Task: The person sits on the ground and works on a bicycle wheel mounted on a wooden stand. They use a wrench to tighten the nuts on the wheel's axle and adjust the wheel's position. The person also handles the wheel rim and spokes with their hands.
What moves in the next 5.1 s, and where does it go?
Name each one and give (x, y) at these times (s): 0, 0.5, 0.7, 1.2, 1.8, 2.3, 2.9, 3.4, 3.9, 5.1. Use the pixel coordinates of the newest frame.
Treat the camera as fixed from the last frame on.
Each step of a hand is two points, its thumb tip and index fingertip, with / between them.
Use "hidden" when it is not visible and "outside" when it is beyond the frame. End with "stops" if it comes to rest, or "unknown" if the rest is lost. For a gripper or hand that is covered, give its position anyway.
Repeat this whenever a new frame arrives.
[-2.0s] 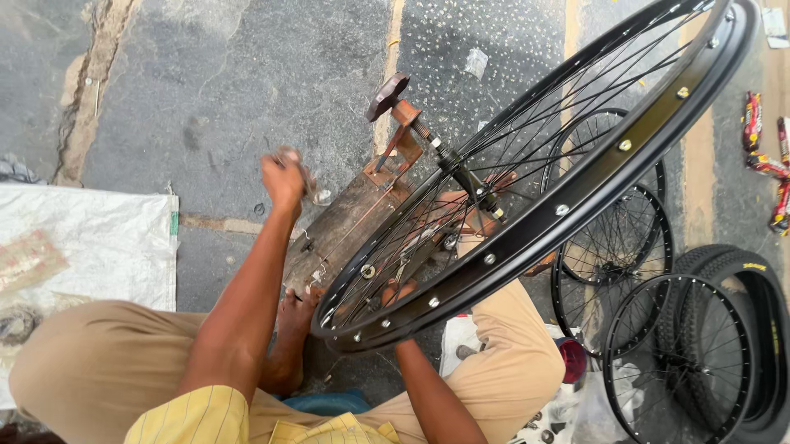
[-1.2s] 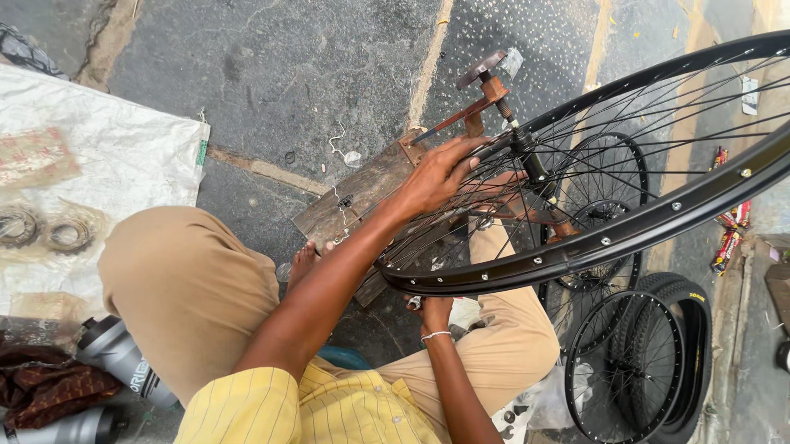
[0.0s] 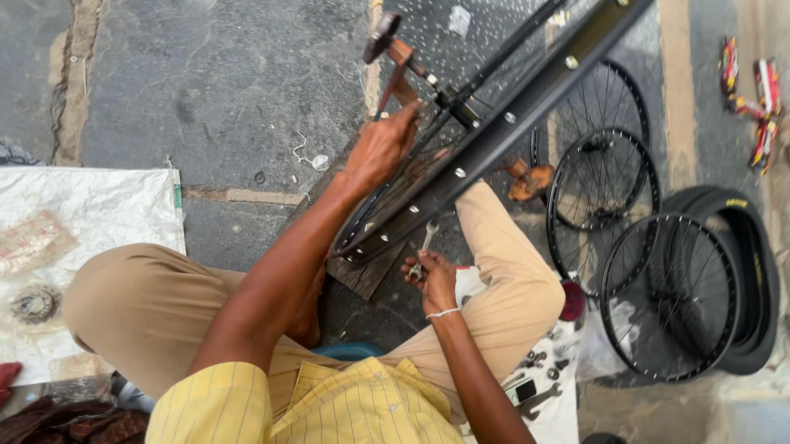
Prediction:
black spoked bicycle wheel: (481, 130) (503, 108) stops
silver open-end wrench: (423, 252) (466, 212) (468, 204) (457, 199) (442, 182) (446, 165) (447, 165) (456, 167) hidden (443, 200)
left hand: (415, 123)/(416, 104) (434, 108)/(424, 104) (436, 110)/(425, 95) (412, 104)/(417, 95) (413, 95)/(420, 95) stops
right hand: (423, 253)/(420, 254) (465, 224)/(457, 212) (477, 216)/(460, 203) (458, 205)/(454, 198) (442, 184)/(440, 179) (450, 164)/(454, 150) (452, 159)/(455, 144) (452, 164)/(469, 152) (444, 167)/(472, 152) (450, 198)/(441, 196)

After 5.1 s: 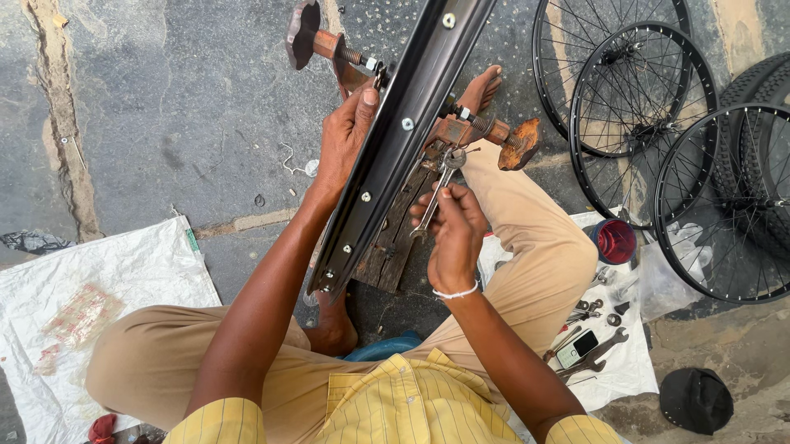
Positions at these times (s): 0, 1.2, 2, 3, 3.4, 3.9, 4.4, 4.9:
silver open-end wrench: (437, 194) hidden hidden hidden (442, 169) (360, 347) (359, 331) (439, 197)
left hand: (369, 96)/(382, 84) (376, 99)/(388, 106) (372, 103)/(386, 100) (369, 105)/(381, 129) (371, 99)/(383, 84) (372, 101)/(385, 85) (373, 101)/(389, 97) (371, 101)/(387, 101)
right hand: (443, 190)/(434, 190) (457, 140)/(438, 143) (453, 138)/(427, 151) (453, 135)/(427, 155) (455, 162)/(428, 185) (327, 310)/(338, 291) (352, 320)/(353, 296) (452, 193)/(417, 197)

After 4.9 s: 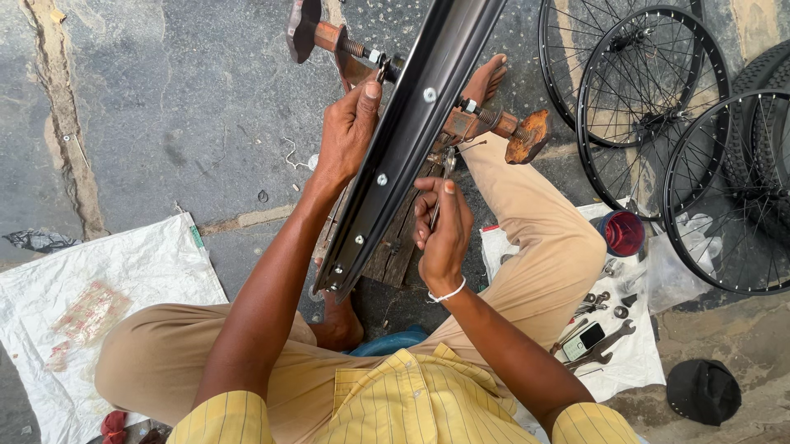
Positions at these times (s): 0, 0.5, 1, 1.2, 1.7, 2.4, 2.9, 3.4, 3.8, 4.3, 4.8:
silver open-end wrench: (442, 187) (435, 160) (437, 156) (438, 154) (441, 152) (439, 153) (463, 113) (415, 261) (417, 263) (367, 316) (343, 306)
left hand: (371, 91)/(388, 91) (373, 90)/(383, 122) (370, 92)/(388, 107) (371, 91)/(387, 112) (372, 88)/(384, 76) (373, 87)/(388, 108) (373, 87)/(388, 97) (374, 79)/(388, 70) (372, 80)/(385, 98) (372, 83)/(388, 84) (374, 82)/(389, 87)
right hand: (455, 183)/(419, 189) (454, 131)/(429, 141) (453, 127)/(429, 135) (456, 123)/(433, 138) (457, 119)/(435, 138) (455, 119)/(434, 136) (432, 134)/(428, 150) (412, 266)/(411, 256) (409, 265)/(411, 264) (349, 296)/(366, 281) (348, 286)/(349, 277)

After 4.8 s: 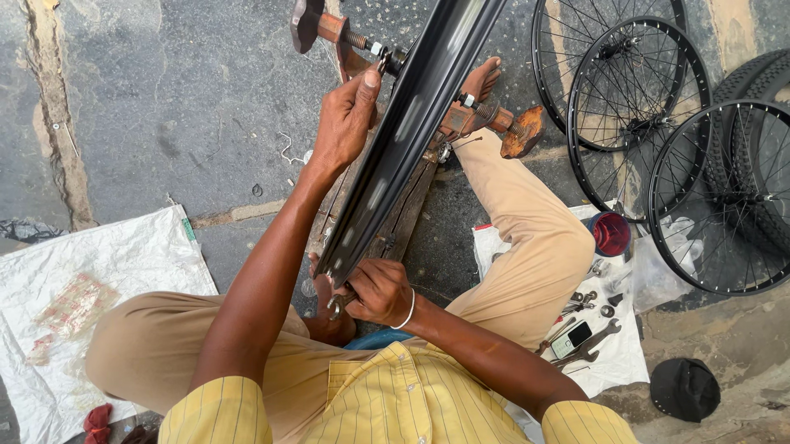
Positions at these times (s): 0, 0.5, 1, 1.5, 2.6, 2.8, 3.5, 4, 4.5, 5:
black spoked bicycle wheel: (413, 105) (420, 109) (418, 107) (418, 99) (418, 99) (418, 99) (418, 99) (418, 99) (395, 88) (386, 111)
silver open-end wrench: (338, 302) (340, 298) (346, 296) (437, 173) (438, 148) (437, 147) (447, 148) (457, 148) (394, 173) (394, 173)
dark flat multi-hole spanner: (380, 63) (381, 68) (379, 67) (376, 61) (380, 63) (380, 65) (380, 66) (379, 74) (259, 36) (261, 158)
left hand: (372, 79)/(386, 85) (373, 81)/(388, 80) (370, 81)/(382, 73) (369, 77)/(381, 73) (372, 78)/(388, 81) (372, 78)/(388, 96) (372, 79)/(387, 80) (379, 82)/(380, 68) (274, 50)/(286, 63) (263, 153)/(259, 155)
right hand: (343, 282)/(345, 273) (346, 278)/(350, 272) (354, 278)/(360, 275) (452, 149)/(418, 163) (462, 110)/(433, 131) (458, 109)/(434, 133) (457, 109)/(436, 137) (454, 112)/(438, 136) (470, 64)/(455, 50) (430, 242)/(434, 237)

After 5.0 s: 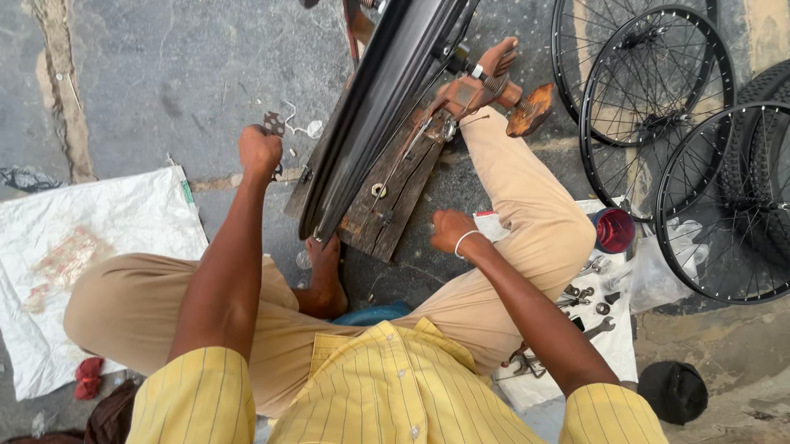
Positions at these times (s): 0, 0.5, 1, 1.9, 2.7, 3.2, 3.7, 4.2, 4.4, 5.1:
black spoked bicycle wheel: (389, 86) (389, 86) (361, 126) (364, 145) (372, 146) (372, 147) (366, 144) (362, 141) (363, 134) (358, 133)
dark flat multi-hole spanner: (273, 138) (319, 171) hidden hidden hidden hidden hidden hidden hidden hidden
small round metal spoke key: (379, 190) (379, 190) (420, 183) (379, 180) hidden hidden (381, 174) stops
left hand: (275, 133)/(271, 135) (329, 128)/(331, 142) (267, 115)/(279, 115) (303, 210)/(309, 210) (304, 210)/(310, 213) (313, 225)/(317, 225) (344, 229)/(338, 224) (340, 229)/(331, 226) (336, 234)/(307, 205) (351, 220)/(344, 218)
right hand: (436, 234)/(441, 229) (419, 187)/(413, 182) (405, 193)/(413, 187) (374, 197)/(376, 187) stops

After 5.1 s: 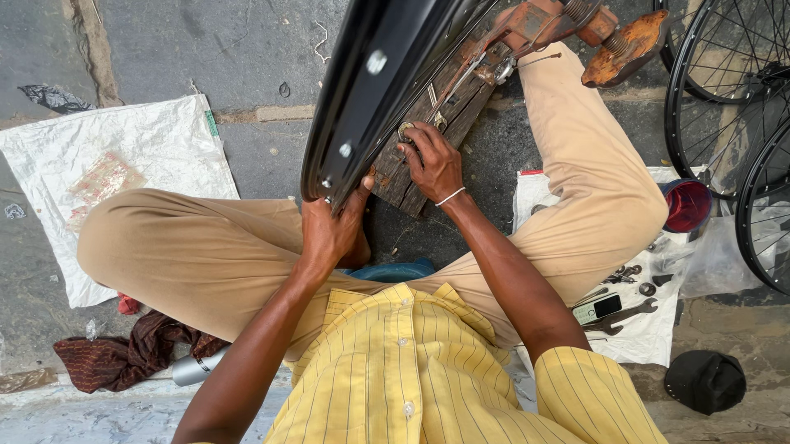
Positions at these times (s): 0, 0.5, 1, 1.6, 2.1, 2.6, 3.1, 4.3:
black spoked bicycle wheel: (385, 74) (398, 61) outside outside outside (404, 45) (377, 74) (374, 92)
small round metal spoke key: (405, 132) (385, 155) (427, 116) hidden hidden (450, 125) (408, 128) (409, 129)
left hand: (370, 182)/(363, 178) (351, 217)/(321, 176) (398, 187)/(344, 93) (405, 164)/(350, 61) (454, 123)/outside (247, 135)/(301, 127) (301, 157)/(312, 161) (336, 174)/(341, 167)
right hand: (403, 145)/(407, 133) (388, 175)/(397, 154) (392, 142)/(421, 74) (391, 86)/(431, 54) (425, 51)/outside (448, 136)/(457, 127) (404, 141)/(407, 128) (405, 140)/(409, 130)

